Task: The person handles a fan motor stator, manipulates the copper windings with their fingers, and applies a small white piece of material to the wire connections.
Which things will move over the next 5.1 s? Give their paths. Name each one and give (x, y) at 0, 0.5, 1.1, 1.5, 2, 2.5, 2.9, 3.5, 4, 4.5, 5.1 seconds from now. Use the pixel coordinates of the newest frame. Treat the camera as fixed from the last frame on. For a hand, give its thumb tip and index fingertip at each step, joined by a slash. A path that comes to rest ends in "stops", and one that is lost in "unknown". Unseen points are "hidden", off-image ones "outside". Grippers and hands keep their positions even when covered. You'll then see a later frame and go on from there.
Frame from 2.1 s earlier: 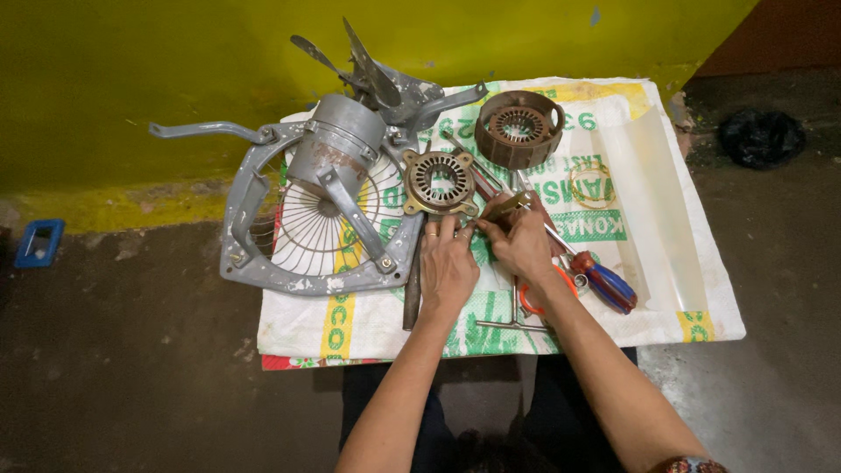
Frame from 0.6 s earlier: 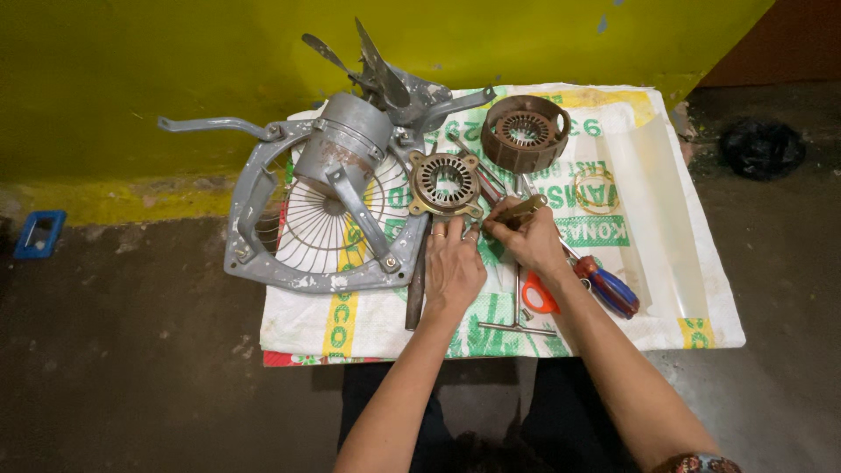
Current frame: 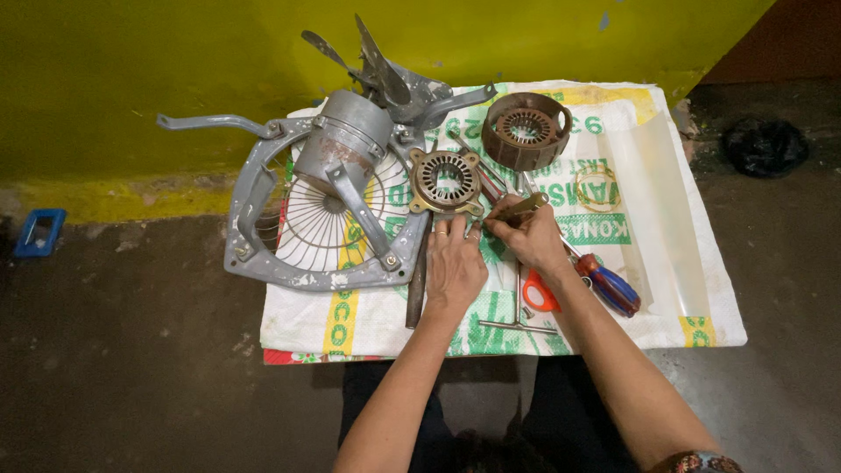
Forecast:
knife with olive-brown handle: (513, 210) (513, 212) (511, 211) (516, 206) (510, 211) (509, 213) (509, 213) (509, 213) (523, 176) (542, 200) (549, 211)
left hand: (475, 248)/(474, 230) (474, 248)/(475, 228) (473, 250)/(473, 230) (472, 246)/(472, 233) (470, 245)/(470, 232) (471, 241)/(470, 235) (470, 244)/(469, 235) (470, 246)/(469, 237) (462, 237)/(464, 228) (469, 228)/(471, 224) (473, 233)/(475, 227)
right hand: (492, 224)/(493, 222) (491, 226)/(492, 222) (492, 226)/(493, 224) (493, 219)/(493, 216) (487, 224)/(488, 219) (487, 226)/(487, 220) (487, 226)/(489, 220) (490, 228)/(491, 223) (505, 206)/(525, 184) (478, 239)/(482, 223) (484, 234)/(484, 232)

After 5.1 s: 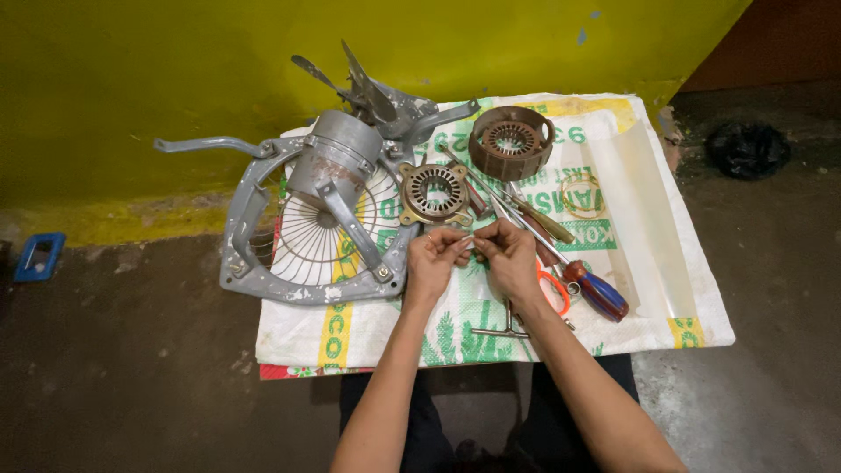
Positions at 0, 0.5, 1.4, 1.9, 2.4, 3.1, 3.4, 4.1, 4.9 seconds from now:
small white insulation piece: (469, 240) (471, 241) (473, 245) (470, 242) (473, 242) (473, 236) (484, 233) (485, 230) (508, 222)
left hand: (466, 241)/(467, 235) (465, 240)/(464, 236) (466, 243)/(465, 237) (468, 247)/(468, 241) (464, 238)/(467, 235) (470, 233)/(474, 234) (459, 221)/(466, 208) (469, 208)/(473, 197) (449, 183)/(418, 161)
right hand: (476, 242)/(476, 240) (471, 254)/(469, 233) (474, 252)/(474, 238) (477, 247)/(476, 242) (471, 251)/(470, 238) (480, 239)/(477, 244) (487, 233)/(485, 237) (488, 231)/(488, 238) (512, 223)/(511, 229)

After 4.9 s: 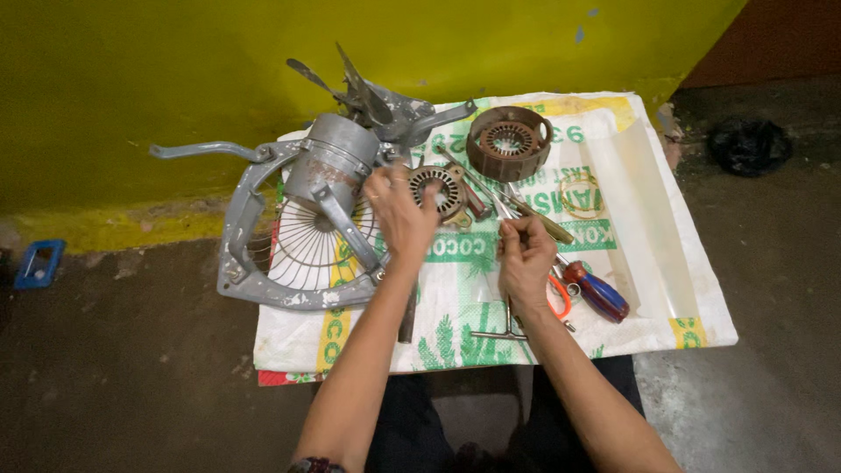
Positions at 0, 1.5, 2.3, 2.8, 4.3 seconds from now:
small stator core with four mounting lugs: (434, 193) (450, 200) stops
small white insulation piece: (501, 222) (463, 217) (461, 218) hidden hidden
left hand: (441, 184)/(409, 163) (427, 196)/(430, 181) stops
right hand: (504, 223)/(504, 229) (471, 223)/(472, 221) (469, 223)/(469, 220) (463, 223)/(470, 222) (461, 227)/(466, 225)

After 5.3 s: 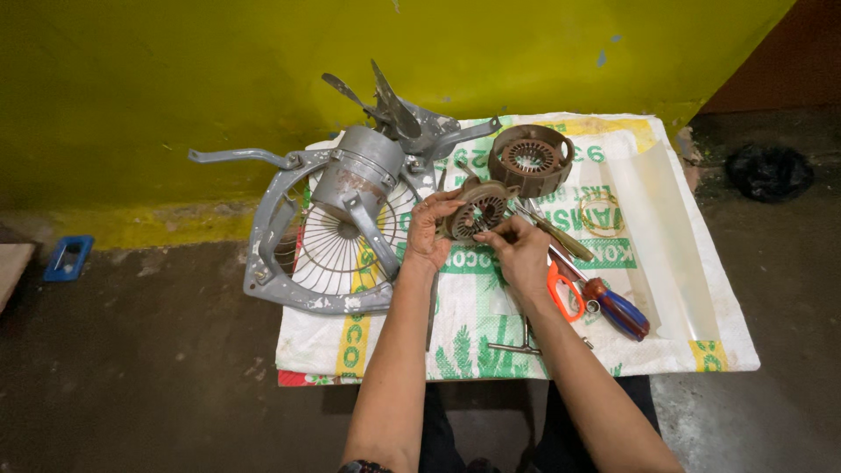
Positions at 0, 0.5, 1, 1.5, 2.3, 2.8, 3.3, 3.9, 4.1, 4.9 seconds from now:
left hand: (450, 209)/(457, 193) (451, 212)/(459, 197) (452, 213)/(457, 200) (453, 213)/(456, 201) (453, 207)/(461, 195) (452, 210)/(459, 197) (473, 210)/(468, 200) (478, 185)/(461, 166) (468, 196)/(466, 187) (473, 211)/(463, 201)
right hand: (485, 234)/(490, 238) (488, 242)/(507, 202) (488, 240)/(496, 214) (487, 237)/(498, 211) (492, 235)/(503, 203) (492, 236)/(501, 207) (498, 236)/(506, 204) (491, 237)/(496, 214) (491, 236)/(505, 205) (485, 238)/(530, 183)

